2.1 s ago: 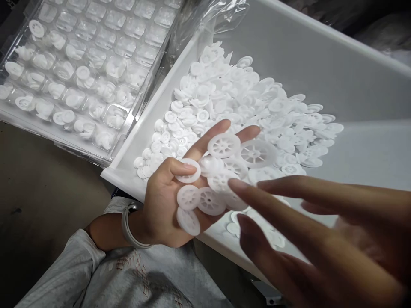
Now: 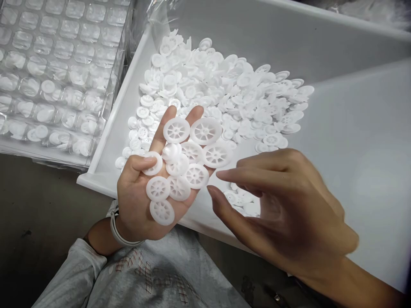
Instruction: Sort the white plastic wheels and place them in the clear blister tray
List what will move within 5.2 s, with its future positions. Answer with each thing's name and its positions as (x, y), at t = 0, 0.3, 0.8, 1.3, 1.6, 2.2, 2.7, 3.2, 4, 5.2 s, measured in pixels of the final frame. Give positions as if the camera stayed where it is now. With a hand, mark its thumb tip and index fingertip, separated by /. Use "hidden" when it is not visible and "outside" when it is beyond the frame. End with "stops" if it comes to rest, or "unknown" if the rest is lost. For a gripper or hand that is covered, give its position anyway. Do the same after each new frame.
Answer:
handful of white plastic wheels: (183, 164) (182, 172) (179, 175) (179, 167) (180, 168) (184, 165) (183, 164) (181, 163) (181, 164) (249, 176)
left hand: (161, 149)/(177, 101) (167, 149)/(188, 104) (166, 149)/(180, 113) (169, 153)/(181, 110) (170, 152)/(182, 111) (171, 152)/(188, 111) (167, 152)/(183, 112) (165, 153)/(180, 110) (163, 150)/(176, 109) unknown
right hand: (215, 184)/(218, 180) (210, 157)/(189, 167) (178, 143)/(175, 154) (195, 149)/(178, 139) (190, 147)/(177, 138) (202, 164)/(198, 144) (205, 157)/(204, 138) (199, 162)/(192, 140) (211, 153)/(196, 124) (279, 156)/(276, 63)

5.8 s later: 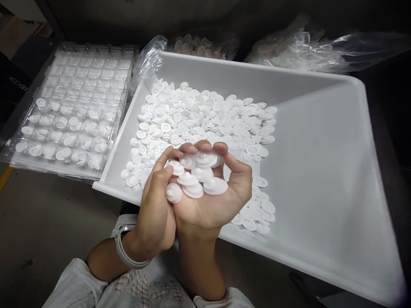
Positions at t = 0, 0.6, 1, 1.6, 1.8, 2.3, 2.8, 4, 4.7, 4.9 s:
handful of white plastic wheels: (195, 177) (196, 183) (193, 183) (170, 183) (169, 183) (167, 180) (156, 184) (169, 186) (166, 173) (166, 172)
left hand: (169, 160)/(177, 148) (181, 171)/(177, 148) (165, 167)/(167, 145) (162, 159)/(163, 150) (161, 161)/(159, 153) (159, 165)/(151, 154) (149, 162)/(146, 150) (168, 161)/(179, 142) (162, 158)/(170, 138) (161, 157)/(170, 138)
right hand: (229, 153)/(221, 151) (227, 157)/(223, 161) (223, 157)/(220, 162) (216, 151)/(212, 160) (224, 153)/(222, 160) (228, 157)/(225, 165) (213, 158)/(211, 165) (186, 175)/(182, 161) (181, 177)/(175, 159) (180, 179)/(175, 161)

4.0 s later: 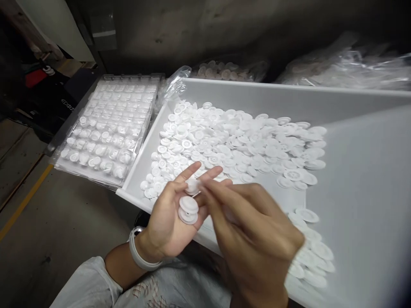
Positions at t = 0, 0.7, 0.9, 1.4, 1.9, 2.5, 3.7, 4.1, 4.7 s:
handful of white plastic wheels: (189, 202) (187, 189) (186, 189) (188, 189) (186, 188) (186, 186) (188, 184) (189, 183) (184, 183)
left hand: (189, 178)/(201, 161) (183, 174)/(193, 156) (182, 173)/(192, 156) (188, 175)/(195, 156) (179, 170)/(184, 154) (176, 169)/(184, 153) (172, 169)/(191, 155) (173, 169)/(192, 155) (180, 170)/(187, 156)
right hand: (207, 194)/(204, 180) (203, 195)/(196, 177) (201, 197)/(196, 179) (189, 201)/(186, 191) (199, 202)/(197, 192) (186, 208)/(181, 194) (194, 197)/(197, 183) (192, 199)/(196, 183) (190, 200)/(192, 186)

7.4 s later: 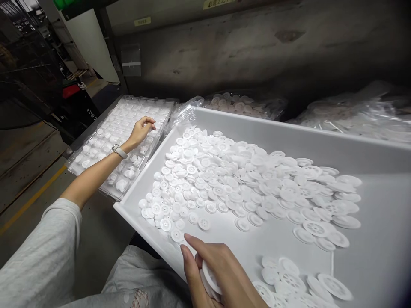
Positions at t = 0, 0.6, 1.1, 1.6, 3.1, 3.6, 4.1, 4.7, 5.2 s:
bunch of white plastic wheels: hidden hidden hidden (232, 274) hidden outside (247, 307) (270, 303) hidden
small group of white plastic wheels: hidden hidden (183, 226) (180, 241) (197, 259) (202, 258) (203, 249) (208, 244) (210, 246)
left hand: (155, 119)/(156, 118) (140, 136)/(145, 130) (182, 199)/(207, 198) (177, 214)/(193, 200) (190, 259)/(221, 233) (196, 258)/(226, 227) (197, 253)/(221, 223) (199, 250)/(221, 217) (207, 248)/(215, 213)

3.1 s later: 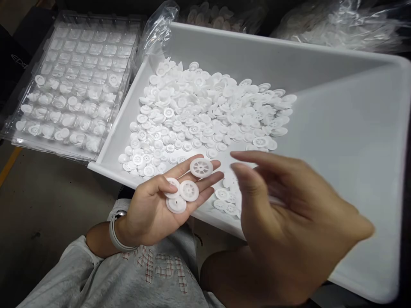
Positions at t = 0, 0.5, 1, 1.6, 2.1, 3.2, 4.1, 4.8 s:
bunch of white plastic wheels: hidden (255, 199) (232, 205) (250, 195) hidden (243, 211) (229, 213) (230, 210)
small group of white plastic wheels: (187, 186) (191, 183) (192, 175) (195, 170) (196, 172) (195, 168) stops
left hand: (181, 187)/(207, 157) (187, 185)/(211, 151) (187, 180)/(207, 148) (189, 176)/(204, 144) (196, 172)/(198, 143) (188, 167)/(193, 137) (172, 158)/(196, 138) (185, 168)/(197, 140)
right hand: (232, 159)/(228, 158) (213, 171)/(216, 161) (196, 190)/(196, 174) (212, 179)/(222, 159) (190, 200)/(194, 186) (208, 192)/(215, 178) (195, 197)/(201, 179) (194, 194)/(204, 178)

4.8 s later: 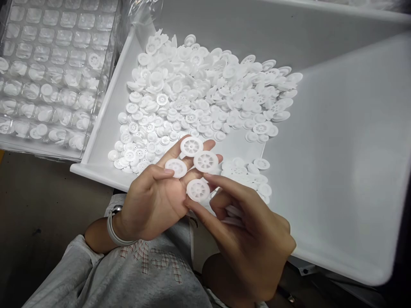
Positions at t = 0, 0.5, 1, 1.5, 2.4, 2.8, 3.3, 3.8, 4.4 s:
bunch of white plastic wheels: (234, 215) (236, 217) (235, 216) (242, 212) (258, 203) (272, 198) (292, 201) (261, 199) hidden
small group of white plastic wheels: (193, 166) (192, 167) (194, 168) (194, 167) (195, 170) (197, 173) (197, 174) (194, 171) (194, 169)
left hand: (181, 168)/(194, 132) (180, 168)/(177, 133) (180, 170)/(190, 130) (182, 169)/(193, 133) (184, 169)/(198, 136) (184, 168)/(198, 136) (182, 167)/(199, 137) (182, 164)/(197, 134) (179, 162)/(198, 133)
right hand: (192, 195)/(204, 179) (190, 199)/(212, 183) (195, 198)/(205, 187) (212, 191)/(205, 195) (215, 175)/(214, 175) (228, 168)/(235, 161) (229, 173)/(240, 154) (210, 181)/(220, 161) (219, 183)/(222, 170)

